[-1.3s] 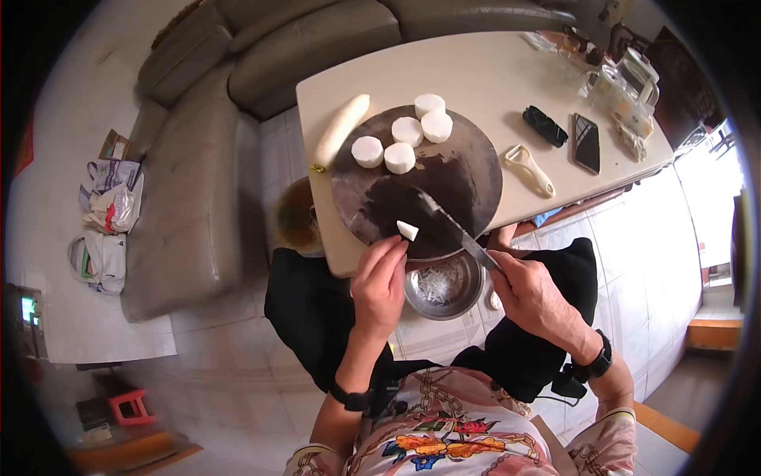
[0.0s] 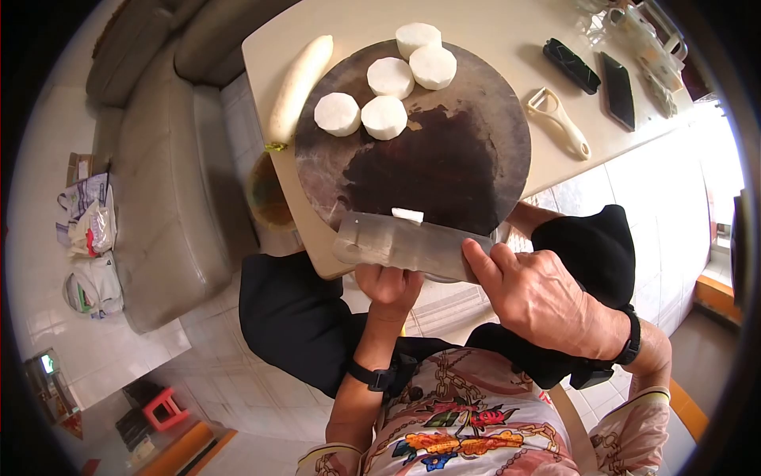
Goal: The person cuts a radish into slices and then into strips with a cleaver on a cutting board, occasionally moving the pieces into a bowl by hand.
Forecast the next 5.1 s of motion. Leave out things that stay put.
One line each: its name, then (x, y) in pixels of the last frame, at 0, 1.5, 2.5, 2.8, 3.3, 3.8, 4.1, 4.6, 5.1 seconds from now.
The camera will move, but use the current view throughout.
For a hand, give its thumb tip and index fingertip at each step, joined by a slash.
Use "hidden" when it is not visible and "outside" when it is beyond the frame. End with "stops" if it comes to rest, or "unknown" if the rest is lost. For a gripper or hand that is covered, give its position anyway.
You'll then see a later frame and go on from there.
steel cleaver: (410, 246) (380, 227) (393, 249) (387, 229) (388, 237) (376, 232) (379, 207) (392, 239) (376, 226)
left hand: (409, 241)/(409, 228) (419, 237)/(409, 226) (424, 248)/(413, 234) (416, 238)/(408, 228) stops
right hand: (500, 285)/(480, 238) (461, 260)/(441, 220) (482, 282)/(460, 236) (469, 265)/(449, 224) (484, 276)/(460, 231) (465, 268)/(441, 230) (455, 248)/(455, 232) (489, 277)/(472, 238) (466, 259)/(450, 241)

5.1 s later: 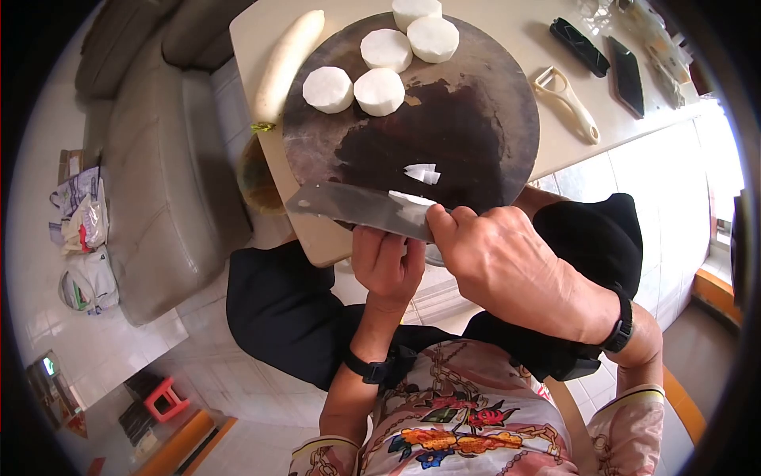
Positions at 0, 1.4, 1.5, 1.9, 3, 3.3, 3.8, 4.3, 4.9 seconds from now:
steel cleaver: (371, 211) (398, 170) (405, 147) (417, 157) (410, 226) (404, 228) (392, 215) (401, 228) (385, 214)
small white radish wedge: (404, 198) (406, 204) (407, 206) (418, 205) (405, 204) (406, 204) (400, 199) (406, 205) (399, 199)
left hand: (413, 225)/(408, 216) (415, 219)/(410, 215) (413, 218)/(409, 212) (402, 210)/(416, 194) (393, 227)/(394, 213) stops
right hand: (470, 248)/(453, 228) (474, 217)/(463, 196) (479, 211)/(473, 191) (488, 223)/(484, 201) (499, 277)/(496, 259) (501, 284)/(482, 235) (493, 270)/(472, 235) (501, 283)/(484, 234) (481, 268)/(478, 245)

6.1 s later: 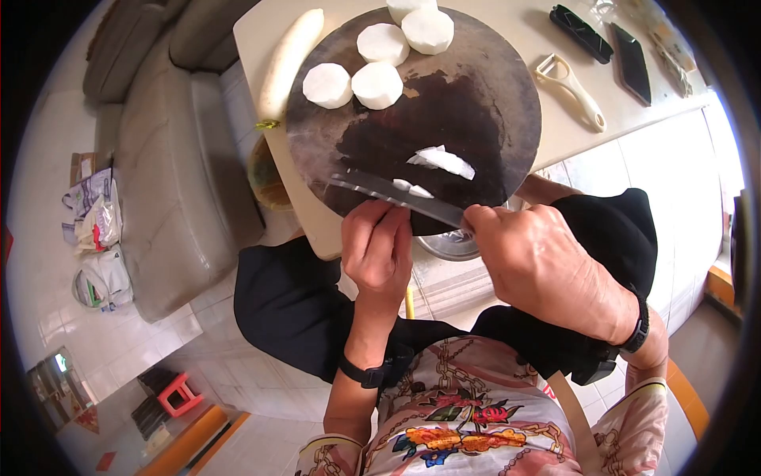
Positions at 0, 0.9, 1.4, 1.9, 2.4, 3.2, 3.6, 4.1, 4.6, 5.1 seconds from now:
steel cleaver: (402, 199) (397, 212) (402, 219) (409, 222) (412, 223) (410, 211) (418, 214) (426, 188) (445, 192) (452, 200)
small white radish wedge: (402, 188) (404, 192) (402, 197) (403, 197) (405, 196) (407, 197) (410, 198) (415, 201) (405, 195) (400, 205)
left hand: (402, 217)/(400, 209) (400, 218)/(397, 202) (397, 216)/(398, 205) (395, 218)/(397, 204) (397, 221)/(397, 204) (397, 217)/(398, 212) (397, 222)/(397, 215) (401, 204)/(405, 193) (399, 203)/(398, 186) (394, 221)/(396, 206)
right hand: (498, 252)/(485, 225) (497, 263)/(488, 230) (509, 273)/(502, 251) (514, 277)/(500, 237) (518, 274)/(495, 234) (512, 265)/(508, 253) (516, 259)/(503, 239) (516, 249)/(522, 248) (527, 254)/(535, 253) (531, 261)/(535, 255)

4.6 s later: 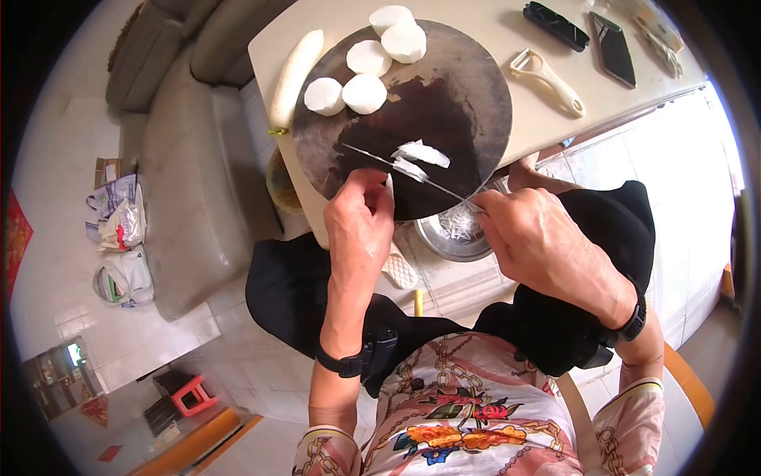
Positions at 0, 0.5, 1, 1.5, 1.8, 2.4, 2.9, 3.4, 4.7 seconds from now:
steel cleaver: (415, 175) (421, 181) (401, 199) (402, 207) (400, 207) (396, 204) (372, 186) (395, 200) (358, 160)
left hand: (384, 192)/(382, 177) (381, 208)/(381, 194) (391, 208)/(389, 200) (392, 212)/(389, 196) (391, 215)/(391, 198) (392, 214)/(393, 196) (395, 213)/(392, 198) (389, 210)/(390, 197) (388, 200)/(383, 197)
right hand: (497, 228)/(504, 226) (502, 235)/(505, 229) (496, 253)/(487, 227) (493, 269)/(474, 216) (488, 268)/(469, 217) (485, 267)/(466, 212) (464, 245)/(447, 216) (481, 259)/(463, 227) (432, 217)/(439, 214)

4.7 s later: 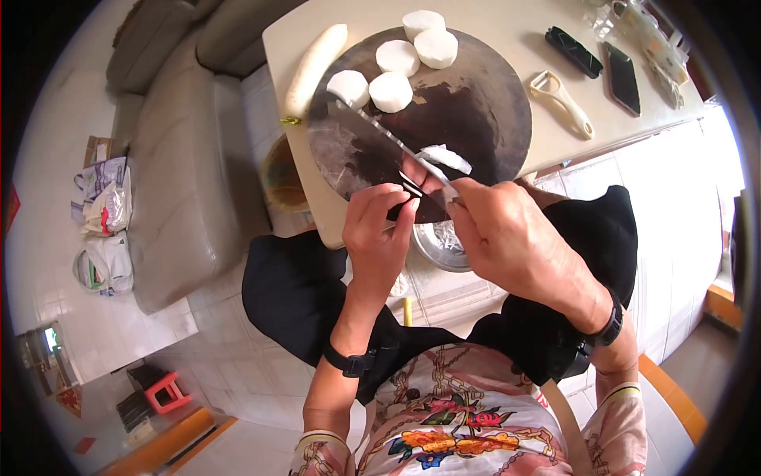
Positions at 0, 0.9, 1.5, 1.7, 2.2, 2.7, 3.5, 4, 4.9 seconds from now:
steel cleaver: (392, 155) (520, 114) (491, 121) (463, 144) (462, 145) (465, 154) (449, 203) (416, 177) (421, 175)
small white radish wedge: (410, 190) (417, 189) (410, 192) (411, 188) (408, 191) (413, 196) (427, 192) stops
left hand: (408, 201)/(404, 197) (411, 192)/(413, 185) (407, 197)/(405, 190) (415, 208)/(413, 202) (398, 198)/(397, 184) (399, 190)/(405, 188) (419, 213)/(426, 195) stops
right hand: (462, 219)/(469, 218) (535, 188)/(529, 224) (514, 197)/(516, 226) (495, 218)/(505, 248) (493, 226)/(504, 247) (494, 228)/(506, 249) (506, 258)/(499, 237) (483, 234)/(489, 227) (482, 237)/(486, 231)

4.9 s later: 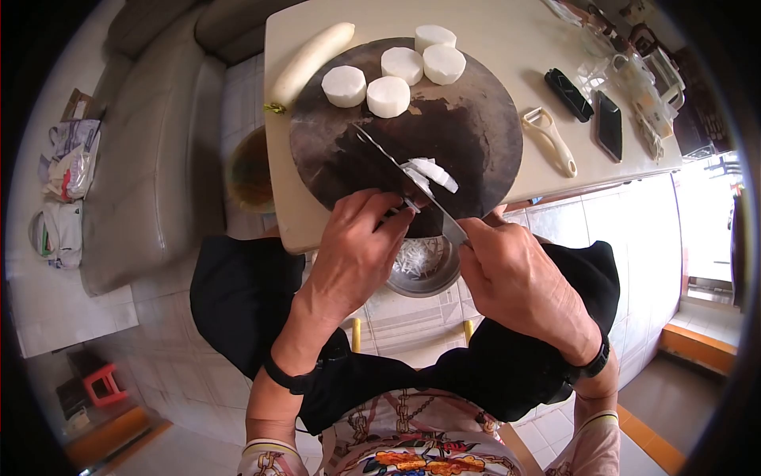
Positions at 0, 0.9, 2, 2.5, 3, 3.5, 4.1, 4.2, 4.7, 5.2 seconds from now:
steel cleaver: (413, 183) (413, 192) (424, 203) (426, 208) (431, 204) (430, 202) (412, 184) (411, 185) (417, 200) (407, 184)
left hand: (396, 229)/(411, 210) (391, 233)/(398, 216) stops
right hand: (468, 257)/(474, 250) (473, 260)/(470, 240) (480, 272)/(475, 248) (480, 274)/(483, 265) (483, 271)/(491, 270) (482, 270)/(493, 268) (465, 253)/(478, 260) (466, 252)/(478, 259) (469, 269)/(479, 269) (456, 262)/(464, 258)

